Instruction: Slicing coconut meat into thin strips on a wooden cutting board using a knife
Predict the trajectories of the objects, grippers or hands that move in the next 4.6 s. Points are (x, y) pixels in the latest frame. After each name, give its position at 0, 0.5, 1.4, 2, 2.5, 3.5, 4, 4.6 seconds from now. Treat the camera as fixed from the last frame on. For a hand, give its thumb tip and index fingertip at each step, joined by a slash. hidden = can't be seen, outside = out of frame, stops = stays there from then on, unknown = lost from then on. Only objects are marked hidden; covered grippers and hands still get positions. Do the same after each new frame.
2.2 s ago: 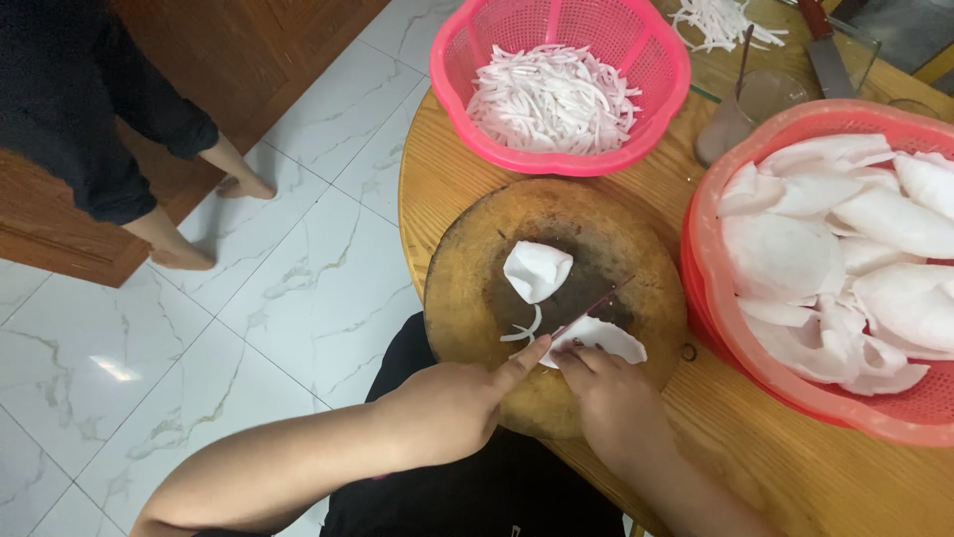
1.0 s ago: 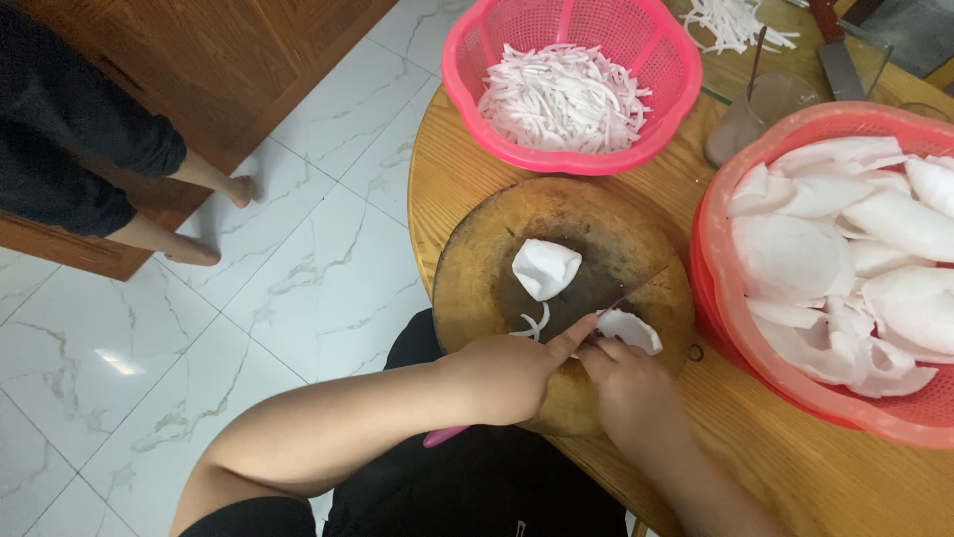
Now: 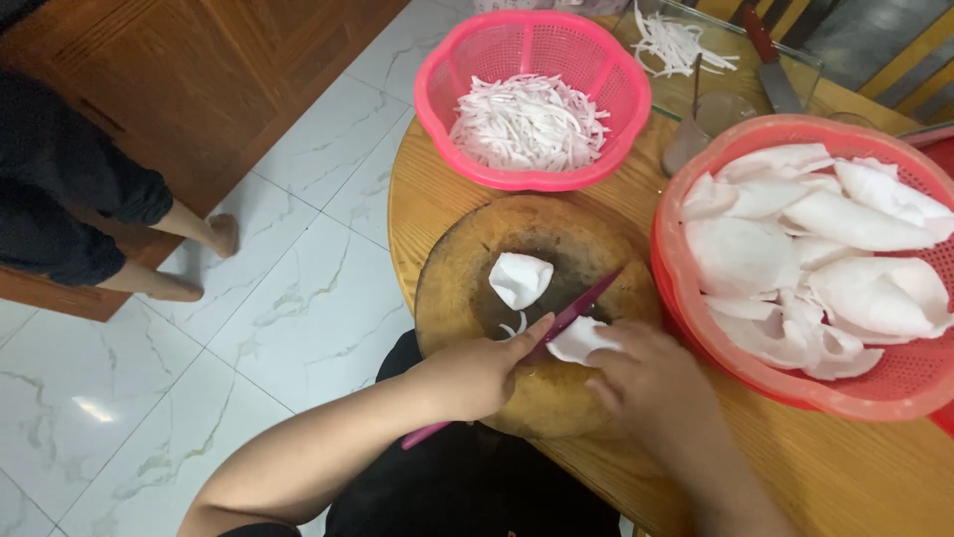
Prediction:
purple kitchen knife: (553, 327) (543, 324) (544, 343) (539, 349) (559, 333) (545, 348) (544, 351) (547, 333)
curved piece of coconut meat: (581, 342) (562, 336) (565, 349) stops
left hand: (503, 374)/(550, 314) (485, 381)/(539, 317) (479, 411)/(530, 345) (471, 414)/(523, 357) (490, 400)/(552, 336) (481, 418)/(529, 353) (478, 423)/(528, 358) (507, 382)/(535, 325)
right hand: (591, 383)/(591, 362) (573, 366)/(579, 345) (580, 341)/(593, 334) (579, 341)/(593, 337) (575, 344)/(591, 337) (576, 344)/(591, 339) (574, 344)/(588, 338) (573, 346)/(586, 333)

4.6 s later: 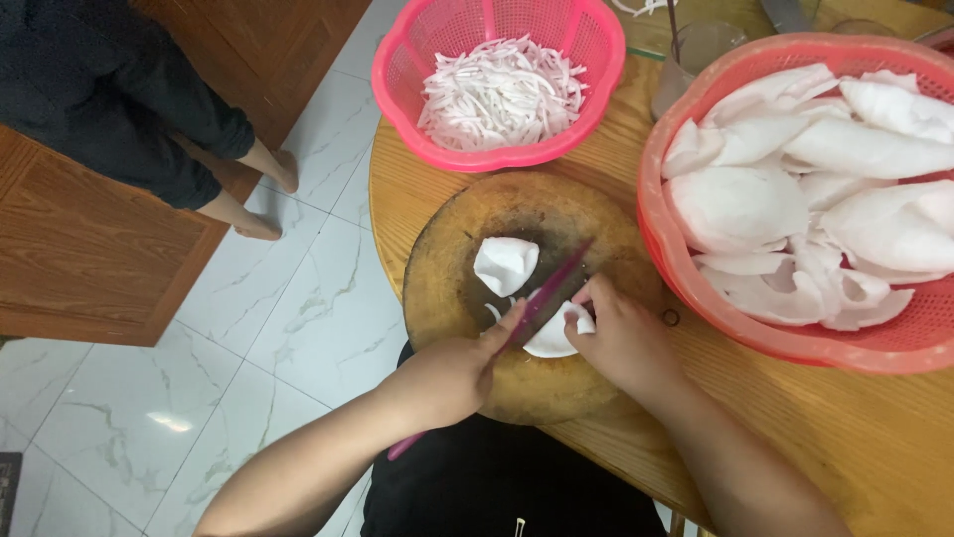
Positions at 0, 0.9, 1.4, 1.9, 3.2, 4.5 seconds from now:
purple kitchen knife: (525, 316) (525, 333) (524, 336) (533, 322) (537, 319) (525, 333)
left hand: (486, 372)/(514, 309) (471, 413)/(513, 337) (464, 416)/(510, 343) (493, 381)/(524, 316) (473, 400)/(532, 318) (472, 413)/(516, 337)

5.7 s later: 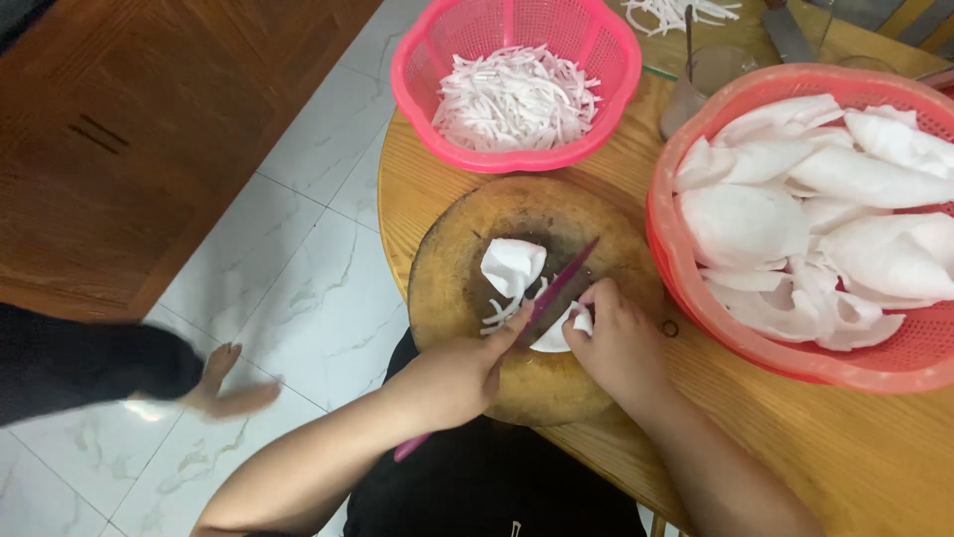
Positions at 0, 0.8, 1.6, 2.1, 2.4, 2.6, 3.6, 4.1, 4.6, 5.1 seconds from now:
purple kitchen knife: (531, 316) (532, 336) (541, 323) (536, 335) (533, 337) (534, 336) (508, 322) (542, 334) (535, 333) (451, 293)
curved piece of coconut meat: (559, 333) (557, 338) (562, 335) (562, 333) (559, 334) (560, 334) (592, 332) stops
small bunch of coconut strips: hidden hidden hidden hidden hidden hidden hidden (557, 276) (578, 320) (594, 281)
left hand: (499, 370)/(529, 303) (478, 410)/(520, 339) (503, 374)/(533, 313) (479, 405)/(529, 331) (478, 410)/(524, 337) (478, 410)/(525, 337) (486, 364)/(501, 286) (521, 366)/(540, 293) (517, 365)/(530, 290) (454, 318)/(418, 253)
right hand: (570, 319)/(587, 303) (569, 327)/(586, 314) (574, 320)/(589, 305) (573, 326)/(595, 310) (574, 326)/(592, 311) (573, 325)/(591, 313) (580, 311)/(611, 275) (568, 299)/(547, 271) (561, 306)/(556, 281) (580, 283)/(584, 254)

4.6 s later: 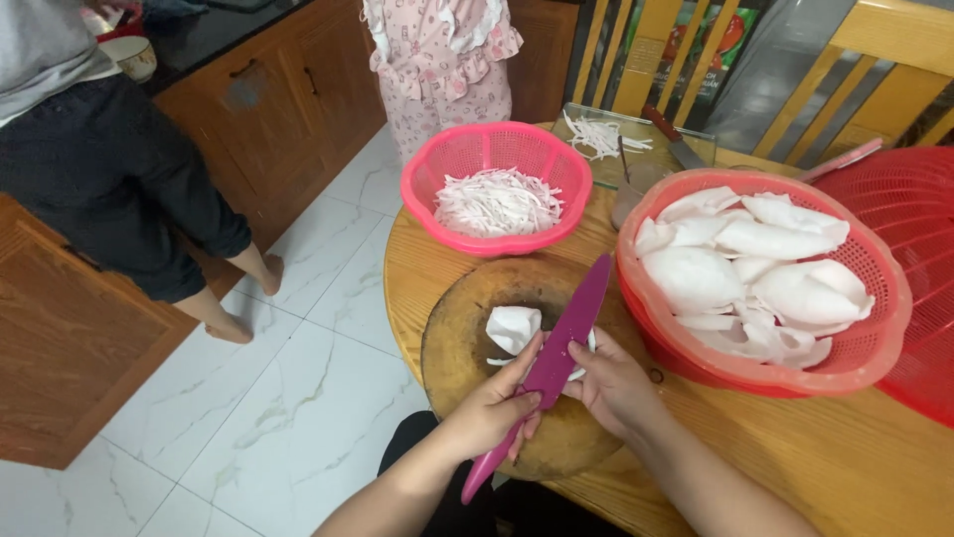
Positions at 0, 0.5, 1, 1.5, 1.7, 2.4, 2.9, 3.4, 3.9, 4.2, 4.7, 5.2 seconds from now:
purple kitchen knife: (550, 367) (473, 340) (457, 337) (455, 336) (458, 334) (462, 335) (461, 335) (461, 332) (465, 334) stops
small bunch of coconut strips: (583, 358) (591, 324) hidden hidden hidden hidden hidden hidden hidden hidden hidden hidden
bunch of curved coconut strips: (499, 361) (499, 361) (499, 361) (509, 392) (510, 391) (522, 388) (549, 305) hidden hidden hidden hidden hidden
single curved coconut strip: hidden hidden hidden hidden hidden hidden (546, 378) (546, 378) (550, 387) (522, 313) hidden hidden
left hand: (538, 399)/(541, 331) (477, 362)/(443, 307) (465, 357)/(428, 311) (461, 355)/(424, 308) (464, 356)/(430, 309) (467, 356)/(437, 306) (466, 358)/(439, 307) (470, 360)/(443, 306) (473, 363)/(446, 307) (472, 364)/(448, 308) (472, 362)/(447, 308) (481, 363)/(442, 307)
right hand: (567, 346)/(558, 327) (579, 326)/(578, 304) (506, 228)/(540, 179) (532, 380)/(506, 364) (535, 382)/(515, 370) (550, 378)/(526, 381) (555, 323)/(541, 303) (516, 222)/(517, 195) (570, 378)/(562, 375) (550, 317)/(555, 310) (533, 254)/(535, 243) (599, 389)/(590, 369)

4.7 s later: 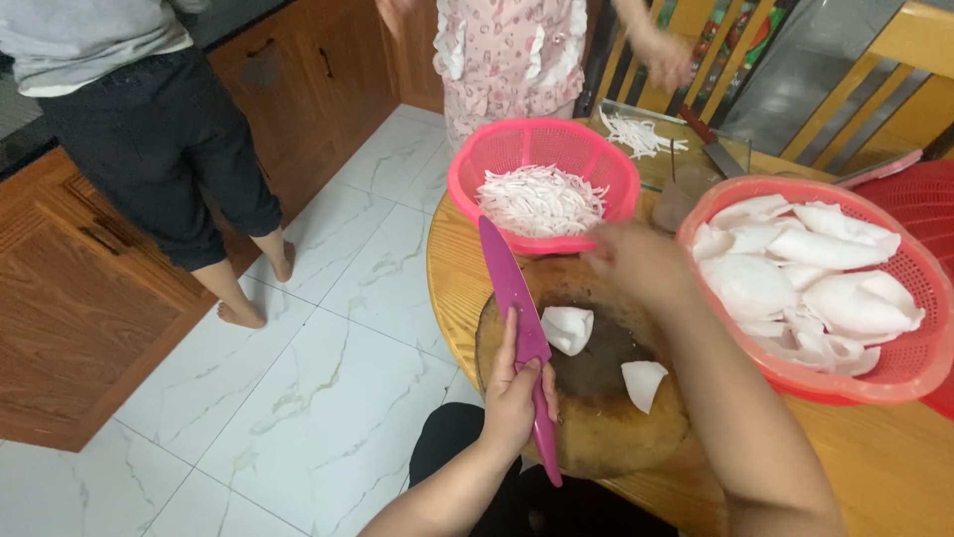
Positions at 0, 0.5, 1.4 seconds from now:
purple kitchen knife: (526, 336) (532, 334) (602, 366)
curved piece of coconut meat: (644, 383) (638, 384) (616, 365)
left hand: (535, 361)/(508, 308) (545, 363)/(504, 307) (565, 419)/(594, 360)
right hand: (592, 256)/(591, 245) (650, 389)/(640, 369) (626, 361)/(638, 353)

